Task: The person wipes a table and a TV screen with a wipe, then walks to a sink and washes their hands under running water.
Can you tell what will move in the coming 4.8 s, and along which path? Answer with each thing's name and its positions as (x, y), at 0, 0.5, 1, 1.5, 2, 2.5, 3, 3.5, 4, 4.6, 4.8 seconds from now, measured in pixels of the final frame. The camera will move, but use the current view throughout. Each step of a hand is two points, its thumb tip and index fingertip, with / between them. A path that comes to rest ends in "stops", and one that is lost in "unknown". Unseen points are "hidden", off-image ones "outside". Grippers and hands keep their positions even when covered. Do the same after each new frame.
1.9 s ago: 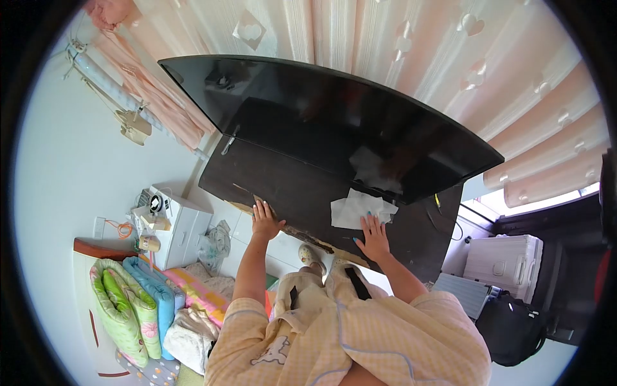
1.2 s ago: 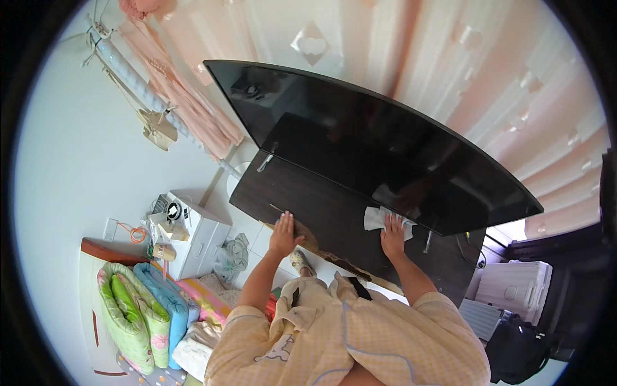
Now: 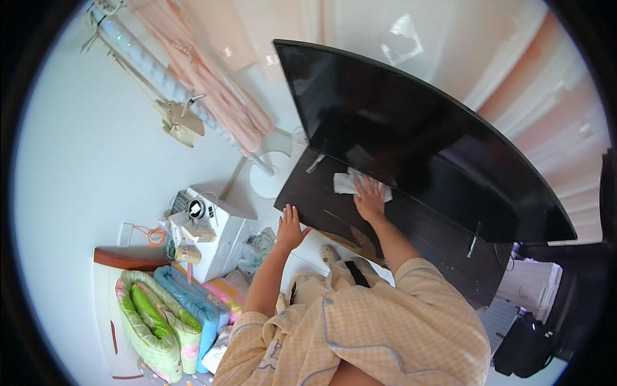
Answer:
white wet wipe: (360, 185) (448, 245) (446, 242) (314, 188) (296, 163) (312, 135) (290, 179) (395, 225) (394, 209) (346, 186) (393, 204)
left hand: (311, 230)/(294, 207) (346, 245)/(337, 222) (338, 244)/(334, 222) (275, 211)/(267, 192) (269, 194)/(264, 176) (259, 202)/(255, 186) (273, 200)/(271, 180) (299, 214)/(308, 191) unknown
right hand: (355, 196)/(355, 179) (440, 255)/(449, 240) (435, 247)/(446, 236) (310, 206)/(309, 188) (287, 178)/(294, 161) (307, 147)/(318, 132) (288, 198)/(284, 181) (382, 237)/(393, 221) (376, 214)/(391, 207) (338, 204)/(341, 186) (384, 221)/(390, 203)

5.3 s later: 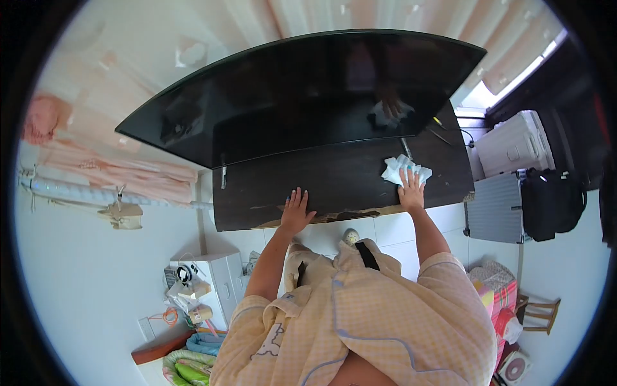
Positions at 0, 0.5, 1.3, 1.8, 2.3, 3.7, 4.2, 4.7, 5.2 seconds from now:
white wet wipe: (405, 172) (405, 176) (352, 193) (394, 166) (430, 140) (448, 65) (383, 72) (398, 72) (417, 55)
left hand: (314, 212)/(305, 191) (325, 197)/(317, 186) (331, 183)/(334, 185) (386, 160)/(387, 140) (417, 132)/(414, 120) (443, 78)/(445, 58) (375, 70)/(360, 51) (389, 65)/(372, 55) (433, 54)/(421, 44)
right hand: (400, 188)/(402, 170) (418, 178)/(404, 172) (385, 178)/(372, 184) (397, 167)/(399, 138) (439, 140)/(441, 131) (476, 52)/(465, 46) stops

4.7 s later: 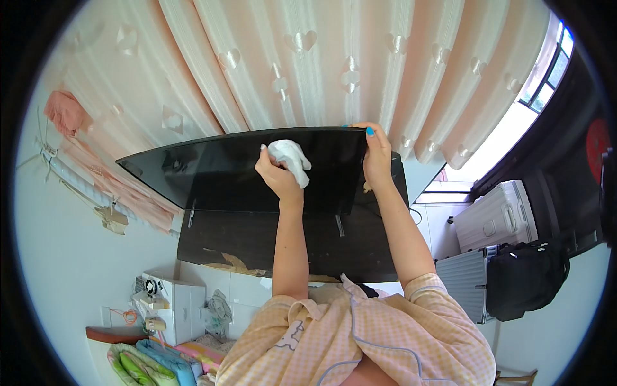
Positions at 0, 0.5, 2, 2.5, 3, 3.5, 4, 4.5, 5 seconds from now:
white wet wipe: (289, 160) (290, 147) (290, 150) (197, 155) (141, 165) (124, 162) (201, 149) (125, 161) (179, 149)
left hand: (283, 154)/(264, 147) (316, 142)/(288, 137) (298, 159)/(303, 144) (205, 164)/(209, 151) (151, 169)/(147, 160) (133, 161)/(132, 150) (213, 152)/(211, 133) (135, 161)/(132, 150) (199, 152)/(193, 135)
right hand: (368, 130)/(356, 127) (368, 130)/(356, 127) (369, 127)/(357, 125) (253, 144)/(242, 130) (212, 142)/(208, 133) (243, 138)/(242, 124) (258, 145)/(254, 130) (265, 152)/(256, 132) (298, 151)/(292, 128)

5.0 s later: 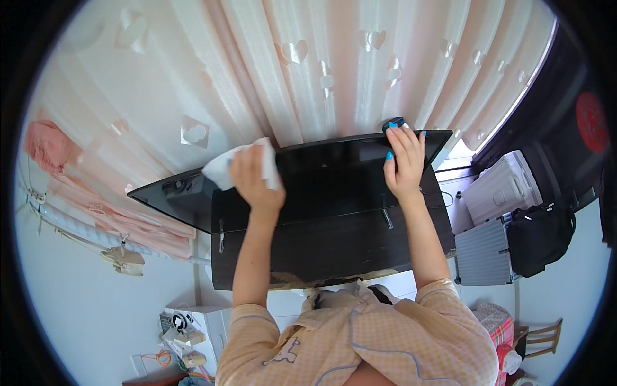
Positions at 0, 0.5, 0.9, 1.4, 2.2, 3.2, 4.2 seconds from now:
white wet wipe: (241, 165) (318, 143) (331, 147) (423, 135) (414, 133) (395, 198) (432, 146)
left hand: (271, 166)/(259, 146) (331, 180)/(324, 151) (295, 164)/(294, 146) (318, 162)/(323, 142) (356, 155)/(357, 135) (413, 148)/(413, 128) (381, 151)/(385, 128)
right hand: (392, 155)/(390, 132) (332, 170)/(321, 142) (318, 157)/(320, 135) (429, 129)/(430, 128) (415, 131)/(419, 132) (404, 196)/(396, 199) (437, 147)/(435, 140)

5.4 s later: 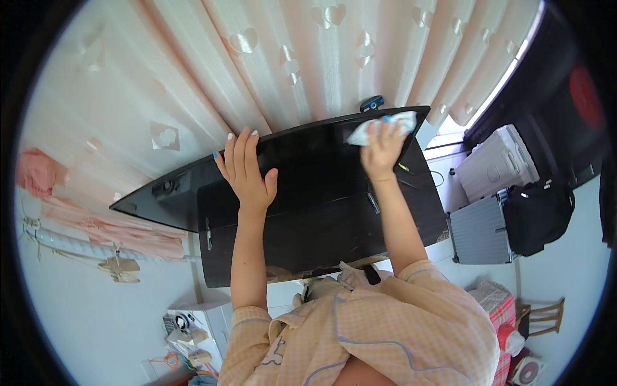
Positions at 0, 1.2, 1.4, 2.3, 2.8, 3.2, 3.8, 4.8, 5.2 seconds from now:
white wet wipe: (382, 128) (201, 175) (222, 165) (194, 175) (188, 175) (299, 151) (183, 177) (174, 219) (150, 189)
left hand: (276, 166)/(254, 135) (177, 201)/(160, 179) unknown
right hand: (363, 142)/(366, 122) (202, 191)/(190, 178) (222, 175)/(210, 165) (188, 191)/(184, 173) (185, 193)/(176, 175) (282, 155)/(313, 141) (179, 191)/(177, 172) (186, 231)/(170, 223) (157, 207)/(143, 191)

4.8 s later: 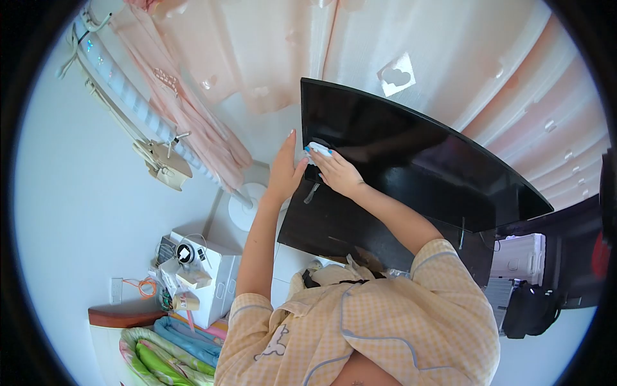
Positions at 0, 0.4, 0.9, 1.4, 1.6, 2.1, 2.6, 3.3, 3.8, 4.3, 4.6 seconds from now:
white wet wipe: (319, 152) (375, 111) (457, 166) (321, 135) (325, 142) (471, 188) (441, 171) (353, 149) (415, 171) (490, 202) (482, 207)
left hand: (304, 159)/(293, 133) (328, 152)/(307, 124) (331, 154)/(311, 126) (328, 172)/(309, 141) (336, 175)/(317, 146) unknown
right hand: (323, 174)/(313, 154) (356, 133)/(371, 106) (436, 161)/(469, 164) (318, 157)/(315, 139) (326, 165)/(321, 147) (450, 186)/(474, 182) (415, 172)/(440, 164) (353, 175)/(353, 153) (414, 195)/(418, 178) (474, 214)/(487, 202) (477, 208)/(489, 205)

